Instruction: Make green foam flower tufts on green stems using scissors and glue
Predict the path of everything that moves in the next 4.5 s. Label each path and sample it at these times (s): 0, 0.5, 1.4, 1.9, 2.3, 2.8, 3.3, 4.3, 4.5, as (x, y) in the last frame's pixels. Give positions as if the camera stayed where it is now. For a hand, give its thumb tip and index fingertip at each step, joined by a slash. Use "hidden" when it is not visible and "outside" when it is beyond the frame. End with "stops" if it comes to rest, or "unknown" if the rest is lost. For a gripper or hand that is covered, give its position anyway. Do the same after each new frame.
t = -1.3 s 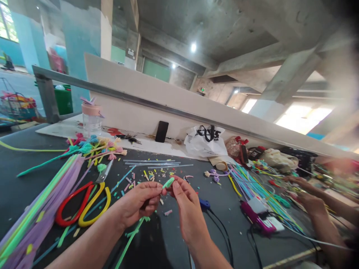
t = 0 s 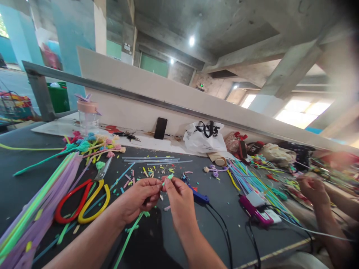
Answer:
right hand: (166, 178)/(164, 189) (180, 177)/(169, 175) (174, 168)/(172, 165) (174, 174)/(172, 174) (172, 175)/(170, 179) (171, 176)/(168, 179) (178, 173)/(170, 172) (169, 175)/(168, 177) (169, 175)/(168, 177)

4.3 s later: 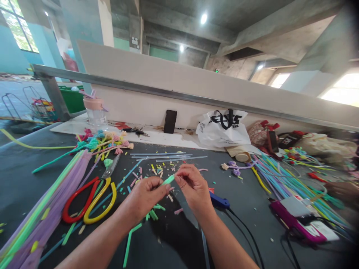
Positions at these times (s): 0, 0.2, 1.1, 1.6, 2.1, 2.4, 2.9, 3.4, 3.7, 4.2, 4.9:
right hand: (176, 176)/(175, 178) (177, 176)/(175, 179) (175, 177)/(175, 180) (181, 173)/(176, 168) (178, 176)/(171, 177) (174, 179)/(172, 182) (173, 177)/(172, 180) (172, 178)/(171, 181) (171, 178)/(171, 182) (175, 173)/(171, 179) (171, 180)/(172, 183)

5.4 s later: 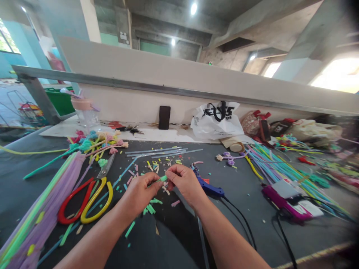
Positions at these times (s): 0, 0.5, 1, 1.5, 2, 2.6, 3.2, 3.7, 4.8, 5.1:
green pipe-cleaner stem with tuft: (163, 179) (163, 179) (162, 177) (161, 178) (163, 177) (165, 175) (163, 173) (146, 166) (139, 161) (148, 169)
blue hot glue gun: (208, 188) (208, 188) (208, 188) (208, 188) (208, 188) (208, 188) (208, 188) (208, 188) (208, 188) (196, 188)
left hand: (163, 181)/(161, 188) (162, 179)/(159, 190) (160, 177)/(156, 188) (159, 177)/(156, 188) (161, 177)/(157, 188) (164, 178)/(159, 186) (162, 177)/(159, 181) (148, 172)/(147, 175) (142, 169)/(137, 173) (150, 176)/(145, 181)
right hand: (166, 173)/(167, 176) (166, 173)/(167, 177) (167, 172)/(166, 178) (166, 174)/(165, 179) (171, 165)/(168, 177) (172, 167)/(176, 180) (177, 163)/(172, 172) (157, 206)/(152, 208) (182, 163)/(177, 161) (211, 187)/(201, 172)

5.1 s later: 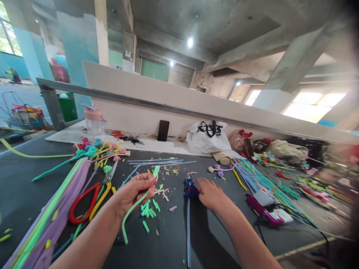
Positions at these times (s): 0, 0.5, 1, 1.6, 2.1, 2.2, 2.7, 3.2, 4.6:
green pipe-cleaner stem with tuft: (155, 174) (155, 173) (153, 164) (155, 167) (154, 166) (155, 166) (154, 165) (154, 166) (151, 166)
blue hot glue gun: (192, 191) (193, 173) (186, 174) (190, 177) (183, 179) (182, 179) (182, 182) (181, 182) (194, 174)
left hand: (157, 180)/(152, 184) (158, 178)/(152, 183) (155, 169)/(154, 173) (153, 173)/(154, 177) stops
right hand: (204, 194)/(195, 181) (192, 184)/(188, 175) (180, 183)/(173, 183) (183, 187)/(172, 187) (175, 190)/(172, 190) (174, 190)/(173, 193) (172, 192)/(173, 196) (171, 189)/(174, 195) (191, 184)/(191, 178)

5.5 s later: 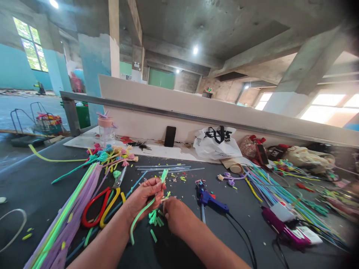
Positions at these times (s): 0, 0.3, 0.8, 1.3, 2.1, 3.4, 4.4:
green pipe-cleaner stem with tuft: (163, 178) (165, 178) (170, 182) (180, 192) (177, 194) stops
short green pipe-cleaner piece: hidden hidden (184, 189) (184, 189) (180, 191) stops
left hand: (163, 183)/(163, 188) (164, 184)/(164, 189) (168, 188)/(168, 193) (177, 196)/(177, 202) (176, 197)/(176, 203) stops
right hand: (170, 218)/(165, 218) (169, 212)/(164, 212) (183, 183)/(184, 188) (188, 184)/(189, 187) (183, 186)/(185, 189) (179, 187)/(181, 189) (183, 185)/(177, 186)

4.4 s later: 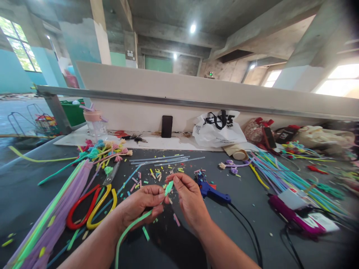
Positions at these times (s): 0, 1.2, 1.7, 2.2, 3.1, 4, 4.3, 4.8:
green pipe-cleaner stem with tuft: (168, 190) (161, 177) (157, 177) (152, 170) (149, 166) (148, 166) (148, 165) (151, 168)
blue hot glue gun: (210, 191) (210, 191) (201, 187) (193, 169) (177, 188) stops
short green pipe-cleaner piece: (169, 187) (162, 174) (159, 173) (153, 167) (149, 163) (149, 162) (149, 162) (152, 165)
left hand: (166, 193)/(166, 201) (159, 183)/(159, 189) (157, 183)/(159, 189) (155, 176)/(155, 182) (154, 172)/(151, 183) (154, 172)/(151, 183) (154, 172)/(151, 183) (156, 174)/(153, 185)
right hand: (174, 178)/(168, 179) (187, 169)/(187, 161) (220, 202)/(209, 186) (187, 174)/(187, 171) (168, 190)/(170, 193) (166, 191)/(171, 198) (166, 191)/(170, 196) (169, 189)/(170, 191)

